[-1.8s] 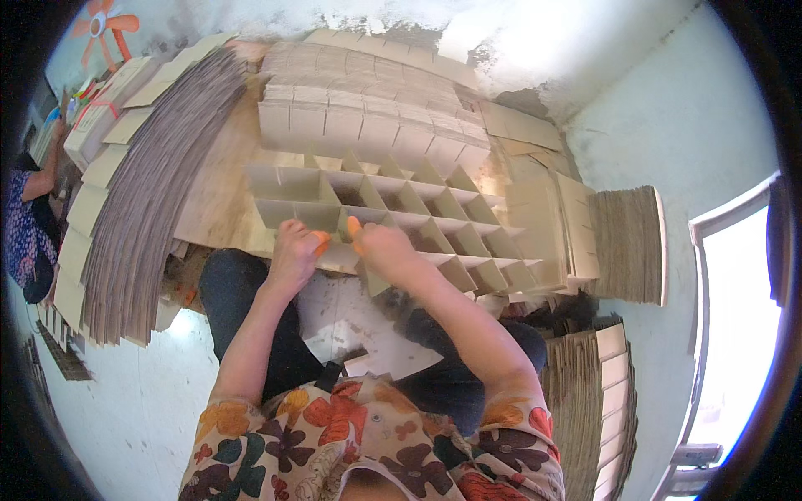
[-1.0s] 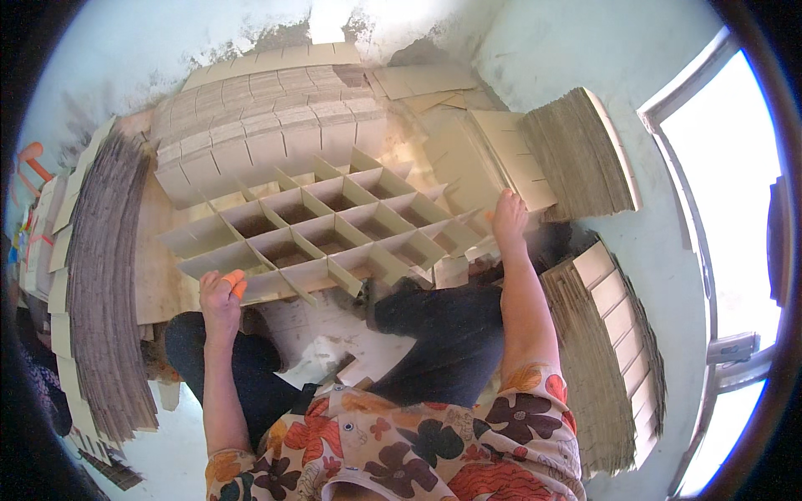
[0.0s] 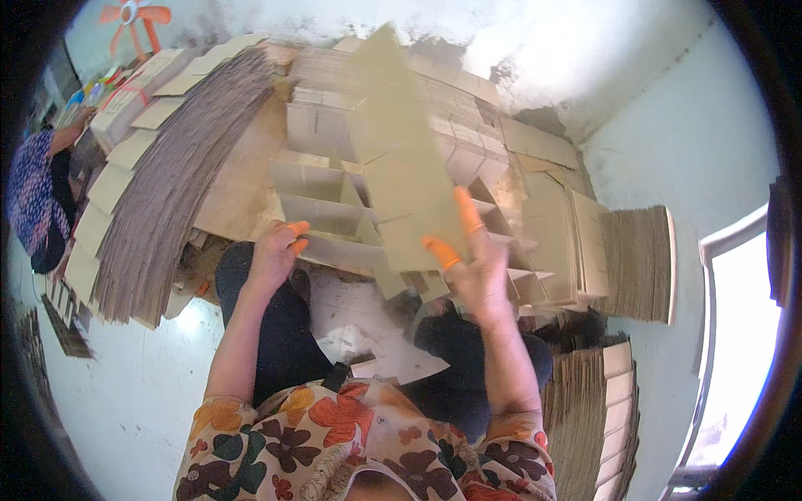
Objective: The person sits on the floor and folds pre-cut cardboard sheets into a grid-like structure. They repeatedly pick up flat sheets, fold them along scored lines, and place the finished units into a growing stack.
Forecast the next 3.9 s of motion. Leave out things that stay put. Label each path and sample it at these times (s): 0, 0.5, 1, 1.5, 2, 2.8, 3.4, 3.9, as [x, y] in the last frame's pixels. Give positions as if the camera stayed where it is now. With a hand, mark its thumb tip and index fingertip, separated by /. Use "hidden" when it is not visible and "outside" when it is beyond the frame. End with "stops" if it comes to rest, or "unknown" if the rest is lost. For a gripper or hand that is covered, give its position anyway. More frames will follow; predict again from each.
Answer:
cardboard divider grid: [376, 225] [399, 229] [399, 227] [392, 222] [375, 220] [119, 153] [156, 121] [170, 100]
short slotted cardboard strip: [401, 157] [328, 185] [323, 206] [314, 202] hidden hidden hidden hidden
left hand: [303, 246]/[303, 228] [307, 244]/[309, 238] [311, 237]/[311, 231] [320, 252]/[323, 205] [335, 208]/[356, 176] [120, 194]/[118, 165] [148, 170]/[143, 157] [301, 221]/[300, 210]
right hand: [433, 238]/[463, 187] [365, 250]/[370, 203] [350, 257]/[345, 232] [426, 178]/[457, 165] [410, 255]/[423, 238] [549, 243]/[551, 233] [564, 278]/[579, 274] [557, 271]/[571, 266]

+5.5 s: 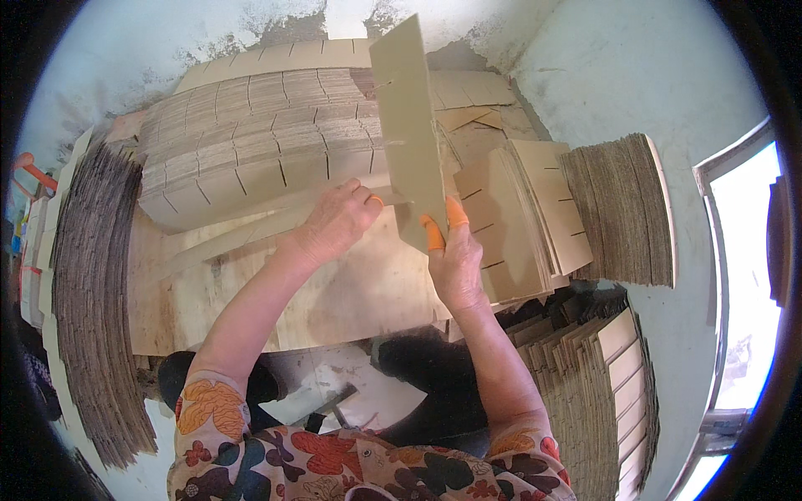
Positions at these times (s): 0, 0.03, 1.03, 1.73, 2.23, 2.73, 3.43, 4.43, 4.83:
short slotted cardboard strip: [409, 132] [405, 135] [417, 134] [410, 130] [409, 145] [403, 167] [396, 167] [401, 193] [388, 248]
long slotted cardboard strip: [288, 220] [287, 223] [349, 260] [351, 265] [353, 273] [352, 277] [348, 286] [344, 304] [310, 344]
long slotted cardboard strip: hidden hidden [271, 185] [279, 198] [280, 204] [333, 231] [327, 240] [324, 249] [296, 274]
long slotted cardboard strip: hidden hidden hidden hidden hidden [252, 185] [261, 189] [276, 227] [265, 257]
left hand: [358, 215]/[366, 208] [362, 219]/[370, 211] [330, 161]/[335, 157] [346, 167]/[353, 163] [352, 172]/[357, 169] [351, 175]/[340, 156] [334, 156]/[334, 153] [356, 177]/[350, 172] [343, 223]/[339, 218]
right hand: [429, 222]/[451, 198] [428, 224]/[449, 200] [429, 243]/[453, 198] [438, 247]/[455, 200] [439, 250]/[449, 200] [433, 262]/[439, 215] [430, 274]/[433, 229] [445, 285]/[440, 234] [446, 301]/[429, 261]

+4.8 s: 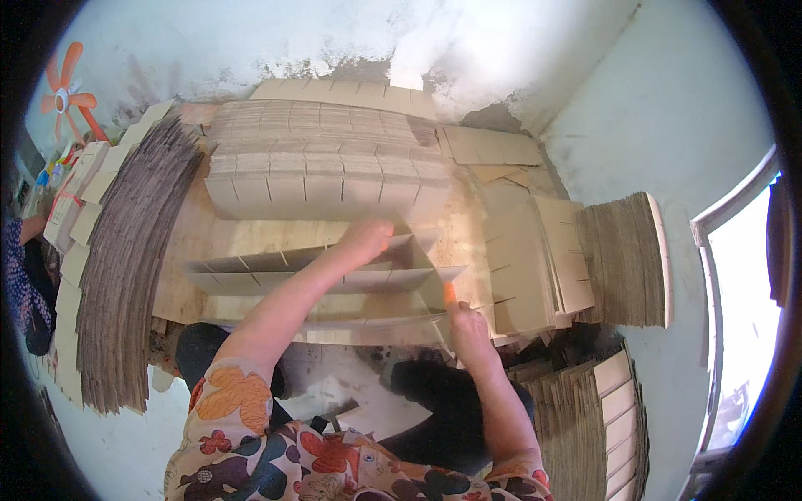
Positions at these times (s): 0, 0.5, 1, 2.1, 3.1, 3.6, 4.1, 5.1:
short slotted cardboard strip: [424, 266] [435, 277] stops
long slotted cardboard strip: [345, 331] [353, 327] [351, 321] [341, 323] [341, 323] [327, 321] stops
long slotted cardboard strip: [332, 282] [326, 271] [326, 271] [326, 271] [326, 271] [332, 275] [332, 280] [316, 289]
short slotted cardboard strip: hidden hidden [536, 255] [417, 263] [402, 275] [395, 286] stops
short slotted cardboard strip: hidden hidden hidden hidden hidden hidden [538, 255] [373, 281]
left hand: [387, 242]/[384, 237] [339, 292]/[339, 261] [315, 331]/[311, 299] [348, 325]/[350, 313] [347, 320]/[348, 308] [340, 274]/[338, 263] [326, 281]/[327, 264] [312, 297]/[311, 286]
right hand: [464, 320]/[455, 282] [507, 296]/[521, 278] [533, 292]/[549, 284] [454, 298]/[462, 266] [434, 306]/[433, 280] [438, 319]/[435, 299] [528, 293]/[546, 281] [426, 295]/[423, 300]

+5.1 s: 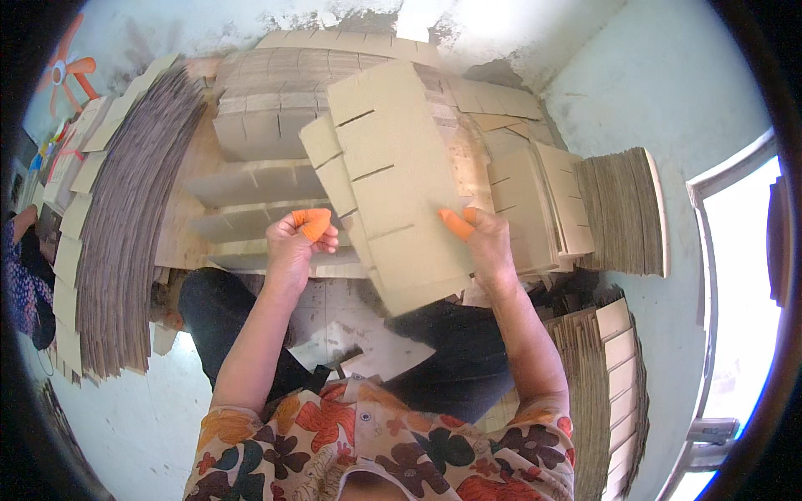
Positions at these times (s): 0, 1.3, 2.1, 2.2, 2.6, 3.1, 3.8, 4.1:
long slotted cardboard strip: [332, 263] [356, 262] [353, 265] [344, 267] [337, 263] [330, 260] [331, 260] [337, 260]
short slotted cardboard strip: [401, 182] [372, 198] [361, 212] stops
short slotted cardboard strip: [332, 182] [263, 225] [263, 225] [263, 225] [288, 198] [316, 195] [314, 203] [321, 215]
left hand: [326, 222]/[324, 213] [344, 255]/[347, 254] [335, 241]/[333, 234] [305, 225]/[299, 209] [262, 226]/[249, 208] [311, 257]/[310, 248] [308, 252]/[315, 246] [311, 253]/[318, 245]
right hand: [442, 213]/[439, 221] [409, 230]/[408, 201] [373, 236]/[385, 216] [350, 249]/[376, 212] [336, 260]/[353, 218] [376, 244]/[376, 214] [359, 253]/[353, 232] [346, 265]/[346, 241]

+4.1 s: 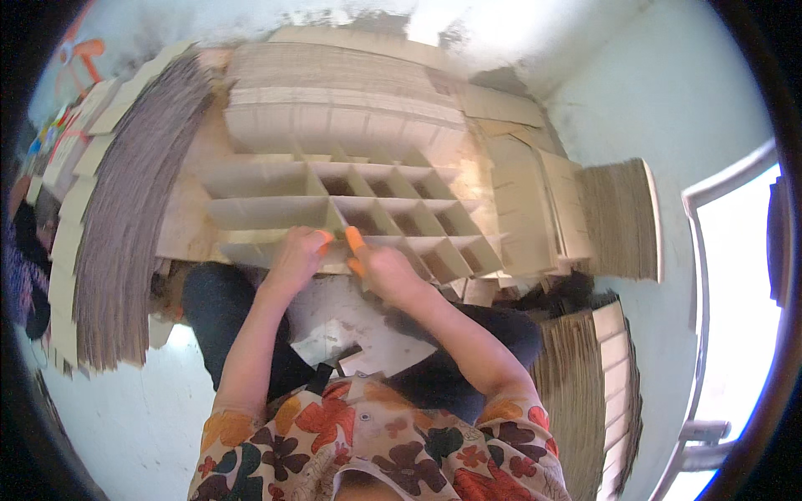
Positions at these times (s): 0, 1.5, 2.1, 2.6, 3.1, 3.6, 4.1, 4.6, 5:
long slotted cardboard strip: [345, 256] [353, 257] [315, 262] [313, 260] [321, 260] [337, 256] [344, 256] [350, 252] [370, 247]
short slotted cardboard strip: hidden [573, 151] [288, 180] [288, 187] [280, 201] [282, 203] [285, 209] [283, 216] [298, 214]
left hand: [318, 248]/[325, 241] [290, 251]/[282, 221] [274, 253]/[274, 248] [275, 248]/[276, 246] [275, 244]/[279, 244] [281, 249]/[284, 240] [278, 253]/[284, 247] [281, 250]/[285, 244] [273, 255]/[274, 228]
right hand: [354, 261]/[354, 238] [578, 208]/[584, 204] [335, 236]/[338, 190] [327, 235]/[328, 200] [323, 245]/[316, 232] [322, 252]/[314, 223] [333, 264]/[317, 225] [324, 275]/[316, 236] [527, 225]/[538, 213]

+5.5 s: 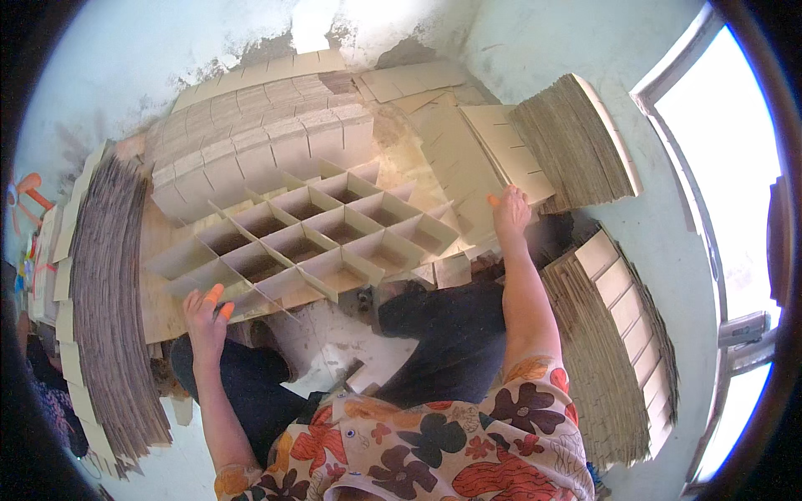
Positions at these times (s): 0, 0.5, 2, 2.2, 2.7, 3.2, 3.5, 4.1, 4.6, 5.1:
long slotted cardboard strip: [307, 276] [301, 277] [284, 283] [285, 284] [294, 281] hidden hidden hidden hidden hidden
short slotted cardboard strip: [489, 157] [470, 74] [199, 278] [199, 280] [205, 272] hidden hidden hidden hidden hidden
cardboard divider grid: hidden hidden [237, 268] [238, 267] [256, 252] [242, 260] [235, 268] [57, 340] [58, 297] [60, 266]
left hand: [228, 309]/[218, 289] [218, 314]/[201, 295] [213, 308]/[210, 303] [213, 311]/[208, 302] [217, 293]/[198, 249] [219, 262]/[222, 241] [217, 270]/[222, 258] [80, 344]/[72, 330] [88, 310]/[78, 296] [251, 301]/[250, 284]
right hand: [491, 199]/[505, 194] [499, 157]/[506, 148] [244, 312]/[239, 304] [245, 316]/[240, 303] [298, 200]/[317, 167] [298, 255]/[305, 242] [305, 245]/[304, 230] [475, 209]/[479, 194] [525, 300]/[527, 299] [526, 235]/[533, 226]

